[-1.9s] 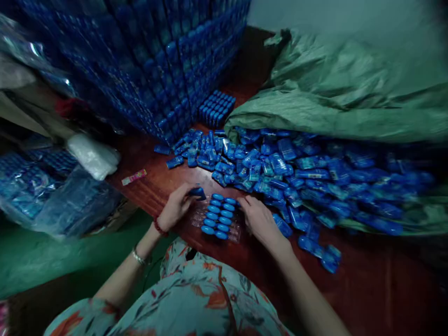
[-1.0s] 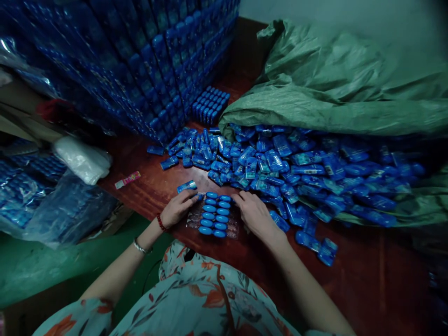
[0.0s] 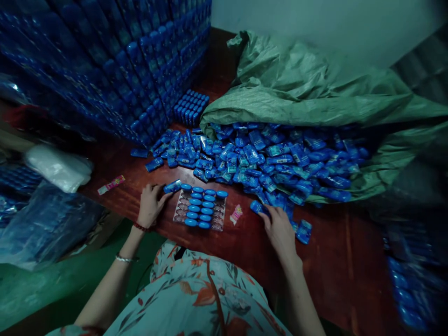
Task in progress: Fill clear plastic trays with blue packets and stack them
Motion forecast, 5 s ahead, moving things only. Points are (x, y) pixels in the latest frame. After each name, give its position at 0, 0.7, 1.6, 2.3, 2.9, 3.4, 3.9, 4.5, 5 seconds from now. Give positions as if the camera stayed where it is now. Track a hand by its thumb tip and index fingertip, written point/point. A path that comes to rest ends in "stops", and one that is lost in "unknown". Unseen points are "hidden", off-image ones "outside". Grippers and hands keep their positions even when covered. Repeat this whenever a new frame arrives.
blue packet: (171, 188) (178, 198) (175, 194) (168, 191) stops
blue packet: (258, 208) (227, 202) (219, 197) (212, 195) stops
blue packet: (154, 164) (154, 164) (154, 164) (156, 173) (173, 205) (177, 205) (176, 201) (176, 197) (176, 197)
blue packet: hidden hidden hidden (233, 211) (219, 207) (216, 204) (214, 203) stops
blue packet: (139, 153) (139, 153) (139, 153) (139, 153) (139, 153) (139, 153) (139, 153) (139, 153) (146, 169)
blue packet: hidden hidden hidden hidden hidden hidden hidden (225, 186) (228, 213)
left hand: (170, 191)/(165, 184) (172, 204)/(180, 195) (179, 203)/(188, 194) (158, 176)/(153, 174) (169, 209)/(173, 205) (170, 206)/(180, 201) (171, 203)/(179, 199) (143, 164)/(136, 157) (148, 167)/(140, 162)
right hand: (262, 211)/(263, 204) (229, 206)/(231, 200) (219, 203)/(214, 197) (234, 213)/(233, 204) (227, 208)/(219, 203) (219, 206)/(216, 209) (218, 204)/(212, 203) (227, 192)/(227, 177) (232, 214)/(231, 209)

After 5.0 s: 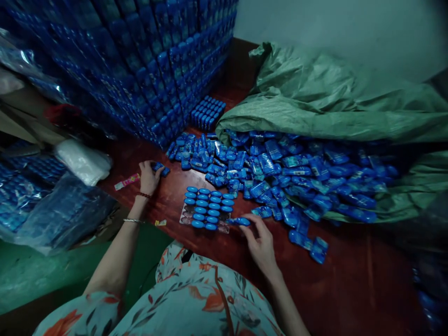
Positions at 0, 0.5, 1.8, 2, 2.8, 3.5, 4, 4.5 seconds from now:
blue packet: (161, 169) (166, 186) (189, 206) stops
blue packet: (239, 221) (227, 217) (228, 212) stops
blue packet: hidden hidden hidden hidden (233, 223) (225, 218) stops
blue packet: hidden hidden hidden hidden (220, 170) (186, 212) stops
left hand: (163, 167)/(156, 162) (166, 181)/(160, 176) (186, 210)/(193, 210) (187, 202)/(190, 198) (219, 176)/(220, 168) (178, 215)/(188, 210) (188, 214)/(196, 213) (207, 174)/(203, 177)
right hand: (244, 223)/(243, 217) (237, 222)/(227, 215) (238, 207)/(234, 203) (238, 188)/(239, 176) (240, 230)/(233, 220) (228, 220)/(220, 214) (243, 196)/(241, 186) (234, 187)/(234, 176)

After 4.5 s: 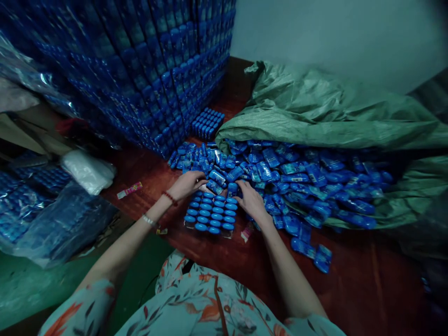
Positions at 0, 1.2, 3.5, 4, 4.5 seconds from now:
clear plastic tray: (211, 215) (211, 215) (197, 144) (204, 114) (207, 113)
blue packet: (209, 184) (171, 196) hidden hidden hidden
blue packet: (234, 188) (262, 213) hidden hidden hidden
left hand: (208, 182)/(204, 185) (170, 198)/(166, 192) (191, 159)/(177, 146) (208, 120)/(188, 118) (195, 152)/(193, 146)
right hand: (234, 195)/(234, 184) (261, 217)/(262, 206) (217, 121)/(213, 111) (210, 98)/(208, 96) (196, 147)/(195, 146)

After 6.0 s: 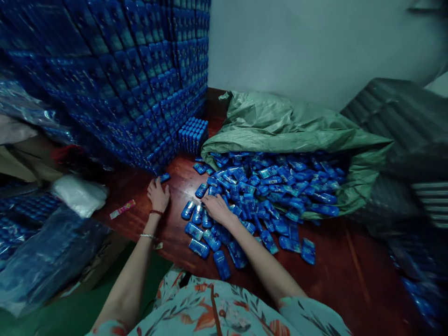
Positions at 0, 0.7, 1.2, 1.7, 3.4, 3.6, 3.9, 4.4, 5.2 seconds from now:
clear plastic tray: hidden hidden hidden hidden outside outside (331, 185) (211, 247) (216, 224)
left hand: (167, 186)/(159, 178) (196, 210)/(193, 196) unknown
right hand: (206, 205)/(200, 202) outside (256, 272)/(254, 253) (233, 239)/(234, 222) outside outside (337, 239)/(330, 231) (216, 277)/(214, 265) (214, 247)/(207, 238)

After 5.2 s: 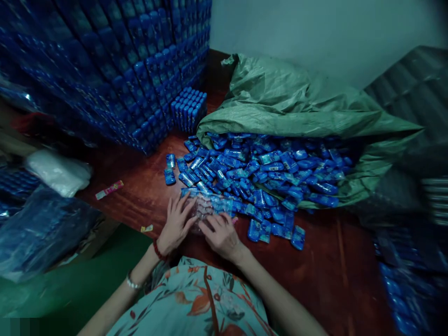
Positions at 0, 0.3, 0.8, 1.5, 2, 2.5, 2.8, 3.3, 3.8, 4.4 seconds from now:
clear plastic tray: (206, 213) (203, 227) (199, 232) stops
blue packet: hidden hidden (193, 184) (186, 200) (194, 209) (193, 216) stops
blue packet: hidden hidden (212, 189) (213, 215) (210, 214) (206, 216) stops
blue packet: hidden hidden hidden (177, 181) (177, 181) (177, 181) (169, 176) (165, 201) (173, 221) (191, 223)
blue packet: hidden hidden hidden (197, 192) (197, 192) (197, 192) (192, 189) (185, 205) (194, 212) (208, 223)
left hand: (194, 215)/(197, 199) (198, 234)/(201, 217) (194, 193)/(197, 183) (186, 199)/(186, 194) (193, 217)/(200, 213) (184, 192)/(184, 187) (182, 183)/(176, 172) (168, 196)/(164, 192) (173, 223)/(169, 215) (188, 230)/(197, 222)
right hand: (205, 231)/(198, 223) (202, 252)/(200, 241) (213, 201)/(209, 193) (218, 218)/(212, 210) (215, 219)/(204, 213) (207, 200)/(203, 198) (193, 198)/(191, 186) (224, 194)/(215, 189) unknown

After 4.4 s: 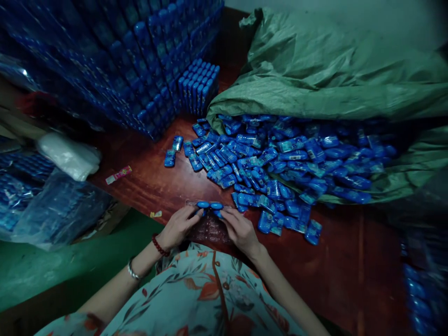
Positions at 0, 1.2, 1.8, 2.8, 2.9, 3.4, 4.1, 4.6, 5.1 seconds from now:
clear plastic tray: (209, 222) (209, 222) (209, 222) (209, 222) (209, 222) (209, 222) (209, 222) (209, 222) (202, 203)
blue packet: hidden (205, 169) (189, 188) (200, 215) stops
blue packet: hidden (226, 184) (226, 219) (213, 218) stops
blue packet: hidden hidden (220, 174) (220, 174) (220, 174) (222, 172) (173, 216) (195, 220) (197, 207)
blue packet: hidden hidden (247, 200) (247, 200) (247, 200) (249, 200) (231, 232) (210, 222) (210, 207)
left hand: (197, 219)/(206, 211) (216, 180)/(210, 170) (184, 191)/(181, 184) (199, 229)/(208, 221) (197, 226)/(205, 219) (220, 174)/(226, 172) (173, 219)/(169, 208) (191, 226)/(198, 221) (187, 199)/(192, 192)
right hand: (227, 221)/(218, 213) (232, 187)/(229, 182) (230, 226)/(224, 216) (211, 227)/(206, 222) (209, 226)/(205, 220) (255, 207)/(250, 196) (229, 234)/(228, 224) (215, 228)/(208, 223) (218, 211)/(216, 199)

